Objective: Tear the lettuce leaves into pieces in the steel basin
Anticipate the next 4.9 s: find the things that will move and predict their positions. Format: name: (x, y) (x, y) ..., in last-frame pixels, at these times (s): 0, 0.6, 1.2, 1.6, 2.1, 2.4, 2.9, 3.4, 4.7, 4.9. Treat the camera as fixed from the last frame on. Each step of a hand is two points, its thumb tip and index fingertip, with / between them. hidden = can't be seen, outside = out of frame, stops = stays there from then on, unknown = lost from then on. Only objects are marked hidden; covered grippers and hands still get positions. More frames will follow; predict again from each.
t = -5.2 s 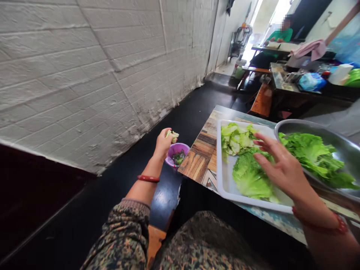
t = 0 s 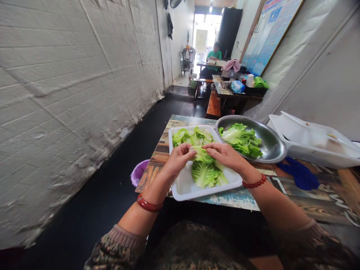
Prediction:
light green lettuce leaf: (201, 155) (198, 155) (196, 155) (193, 152) (232, 134) (235, 132) (235, 132) (235, 132) hidden hidden
white-stemmed lettuce leaf: hidden hidden hidden hidden (219, 158) (219, 158) (214, 154) (202, 153) (231, 135) (235, 136)
handful of torn lettuce scraps: hidden hidden hidden hidden (189, 146) (191, 149) (191, 147) hidden (175, 144) (158, 138)
left hand: (199, 152)/(194, 152) (202, 157)/(199, 159) (201, 151)/(196, 156) (196, 152)/(193, 154) (195, 148)/(193, 144) (196, 147)/(195, 145) (195, 147)/(195, 145) (201, 155)/(198, 152) (180, 140)/(177, 140) (158, 136)/(156, 133)
right hand: (205, 152)/(202, 151) (199, 160)/(202, 161) (198, 151)/(198, 154) (196, 150)/(201, 153) (238, 130)/(235, 122) (222, 158)/(212, 156) (223, 154)/(218, 155) (206, 153)/(201, 144) (237, 128)/(229, 133) (239, 131)/(238, 127)

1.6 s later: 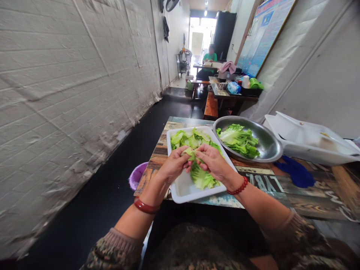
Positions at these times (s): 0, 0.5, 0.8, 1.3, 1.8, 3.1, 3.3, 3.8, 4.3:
light green lettuce leaf: (192, 154) (230, 136) (233, 134) (233, 134) (233, 134) hidden hidden hidden hidden
white-stemmed lettuce leaf: hidden (218, 159) (218, 159) (213, 156) (200, 155) (229, 136) (233, 137) stops
handful of torn lettuce scraps: hidden (188, 148) (189, 152) (190, 150) hidden (173, 147) (156, 141) hidden hidden
left hand: (195, 154)/(192, 156) (194, 150)/(192, 146) (195, 149)/(194, 147) (194, 149)/(194, 147) (199, 157)/(197, 153) (179, 143)/(176, 143) (157, 139)/(155, 136) unknown
right hand: (195, 152)/(200, 155) (235, 131)/(233, 123) (221, 159)/(211, 157) (222, 155)/(216, 156) (204, 154)/(199, 146) (234, 129)/(226, 135) (236, 133)/(235, 129) (202, 166)/(196, 162) (201, 172)/(191, 174)

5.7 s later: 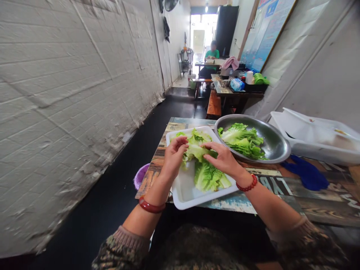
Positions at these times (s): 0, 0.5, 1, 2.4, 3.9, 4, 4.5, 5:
veined dark green lettuce leaf: (196, 151) (198, 148) (200, 154) (271, 145) stops
ruffled green lettuce leaf: (209, 176) (209, 176) (209, 176) (205, 173) (200, 156) (198, 157) (234, 131) (239, 139)
small torn lettuce scraps: hidden hidden hidden hidden hidden hidden (182, 145) (145, 155)
left hand: (189, 145)/(187, 141) (194, 147)/(189, 156) (198, 152)/(190, 159) (189, 151)/(190, 144) (198, 154)/(194, 156) (196, 152)/(192, 154) (188, 145)/(187, 143) (145, 153)/(142, 149)
right hand: (204, 156)/(200, 148) (205, 154)/(200, 147) (197, 159)/(200, 157) (201, 170)/(198, 170) (194, 159)/(197, 163) (191, 157)/(196, 162) (231, 129)/(231, 121) (204, 177)/(197, 178)

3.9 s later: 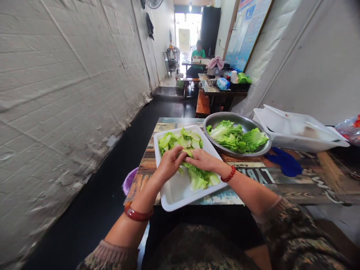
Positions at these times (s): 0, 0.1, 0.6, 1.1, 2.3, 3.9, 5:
ruffled green lettuce leaf: (190, 155) (188, 157) (221, 129) (226, 137) (226, 137) hidden hidden
small torn lettuce scraps: hidden hidden (170, 146) (132, 159) hidden hidden hidden
long green lettuce leaf: (200, 179) (200, 179) (200, 179) (198, 178) (198, 163) (228, 135) (228, 135)
ragged yellow-green lettuce leaf: hidden hidden hidden hidden (208, 179) (208, 179) (194, 162)
left hand: (187, 154)/(184, 156) (185, 152)/(182, 154) (177, 145)/(175, 143) (132, 157)/(129, 153) (185, 152)/(185, 151) (185, 152)/(183, 153) (181, 151)/(181, 151)
right hand: (184, 159)/(187, 163) (181, 157)/(186, 161) (218, 127)/(218, 119) (195, 176)/(188, 178) (190, 158)/(190, 162) (207, 164)/(199, 166) (197, 165)/(196, 166)

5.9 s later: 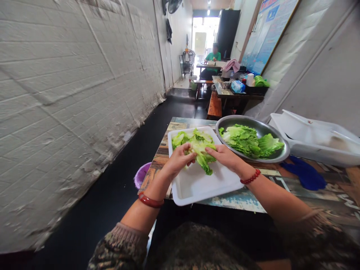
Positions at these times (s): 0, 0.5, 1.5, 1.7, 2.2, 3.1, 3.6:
ragged yellow-green lettuce leaf: (202, 153) (202, 151) (194, 148) (193, 148) (196, 151) (195, 160) (200, 143)
left hand: (200, 153)/(196, 152) (197, 151)/(194, 142) (191, 145)/(187, 141) (188, 142)/(185, 139) (199, 150)/(192, 151) (198, 155)/(200, 154) (206, 135)/(199, 148)
right hand: (204, 148)/(204, 157) (209, 143)/(210, 153) unknown

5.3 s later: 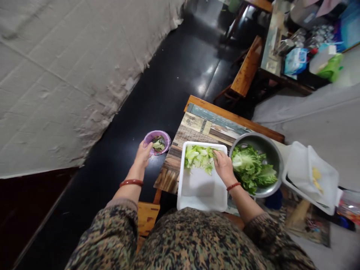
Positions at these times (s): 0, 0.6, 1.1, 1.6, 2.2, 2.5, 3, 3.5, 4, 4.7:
pale lettuce piece: (209, 159) (215, 172) (203, 197) (203, 197) (203, 197) (203, 197) (203, 197) hidden hidden hidden
whitish lettuce leaf piece: hidden hidden hidden hidden hidden (199, 162) (199, 161) (206, 169) (242, 161) (245, 162)
right hand: (217, 159)/(214, 152) (216, 171)/(212, 167) (209, 160)/(206, 150) (212, 195)/(205, 188) (213, 185)/(207, 183) (209, 177)/(204, 171) (211, 171)/(206, 170) (220, 178)/(216, 173) (246, 176)/(245, 173) (214, 162)/(210, 159)

